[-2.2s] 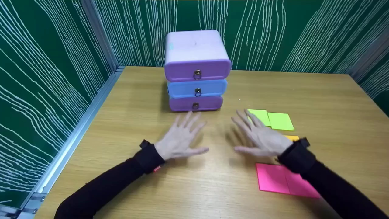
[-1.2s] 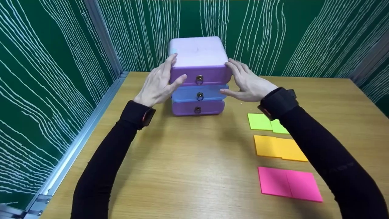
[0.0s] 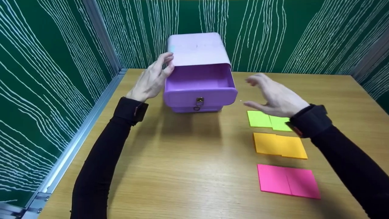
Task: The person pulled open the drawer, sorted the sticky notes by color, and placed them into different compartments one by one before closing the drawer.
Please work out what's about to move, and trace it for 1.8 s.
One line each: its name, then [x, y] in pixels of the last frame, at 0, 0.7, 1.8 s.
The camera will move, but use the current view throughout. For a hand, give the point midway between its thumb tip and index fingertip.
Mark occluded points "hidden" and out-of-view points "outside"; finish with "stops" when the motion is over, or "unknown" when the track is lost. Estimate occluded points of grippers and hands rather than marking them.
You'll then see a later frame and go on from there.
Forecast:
yellow-green sticky note pad: [259, 119] [258, 120] [203, 70]
right hand: [253, 93] [260, 122] [207, 73]

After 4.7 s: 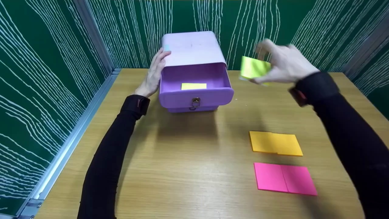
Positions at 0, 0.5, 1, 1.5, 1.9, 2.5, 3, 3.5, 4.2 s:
purple drawer with ring pull: [196, 94] [196, 94] [196, 94] [197, 94] [198, 87] [195, 71] stops
blue drawer with ring pull: hidden hidden hidden hidden hidden [195, 89] [195, 90] [195, 100] [196, 107]
yellow-green sticky note pad: [255, 69] [203, 74] [197, 79] [197, 79] [197, 79] hidden hidden hidden hidden
right hand: [261, 67] [209, 70] [220, 73] [241, 92] [241, 80] [236, 67] [205, 105] [204, 117] [229, 133]

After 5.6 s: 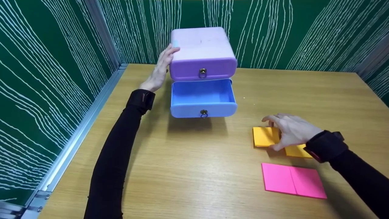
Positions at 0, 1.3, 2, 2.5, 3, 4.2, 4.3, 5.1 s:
orange sticky note pad: [266, 137] [226, 90] [193, 92] [189, 99] stops
orange sticky note pad: [297, 150] [297, 150] [297, 150] [297, 150] [297, 150] [292, 143] [290, 142] [261, 107]
right hand: [274, 134] [240, 88] [207, 93] [215, 95] [267, 120] [303, 147] [303, 146] [277, 112]

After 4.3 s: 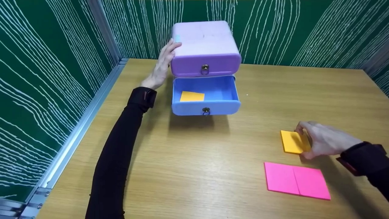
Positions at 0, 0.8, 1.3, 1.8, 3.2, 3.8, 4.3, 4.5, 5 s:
blue drawer with ring pull: [206, 103] [206, 103] [206, 103] [206, 103] [206, 103] [206, 104] [208, 99] [206, 87] [205, 84]
orange sticky note pad: [295, 142] [268, 106] [240, 86] [220, 83] [212, 94] [212, 94] [212, 94] hidden hidden
right hand: [307, 145] [282, 110] [255, 90] [234, 86] [228, 130] [235, 120] [233, 112] [231, 105] [235, 109]

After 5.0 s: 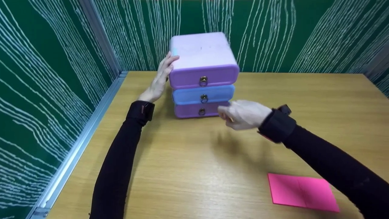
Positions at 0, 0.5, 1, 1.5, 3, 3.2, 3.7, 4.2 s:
left hand: [183, 60] [184, 60] [180, 59] [180, 82] stops
right hand: [235, 120] [282, 165] [290, 159] [248, 109] [251, 148] [270, 168] [300, 185] [289, 185]

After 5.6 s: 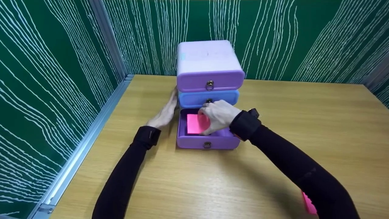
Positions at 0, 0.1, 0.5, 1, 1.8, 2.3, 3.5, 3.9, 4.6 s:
pink sticky note pad: [310, 205] [310, 205] [310, 205] [310, 205] [304, 187] [276, 154] [216, 119] [217, 131] [217, 131]
right hand: [208, 124] [207, 123] [238, 129] [319, 185] [315, 187] [292, 152] [232, 118] [234, 120] [251, 136]

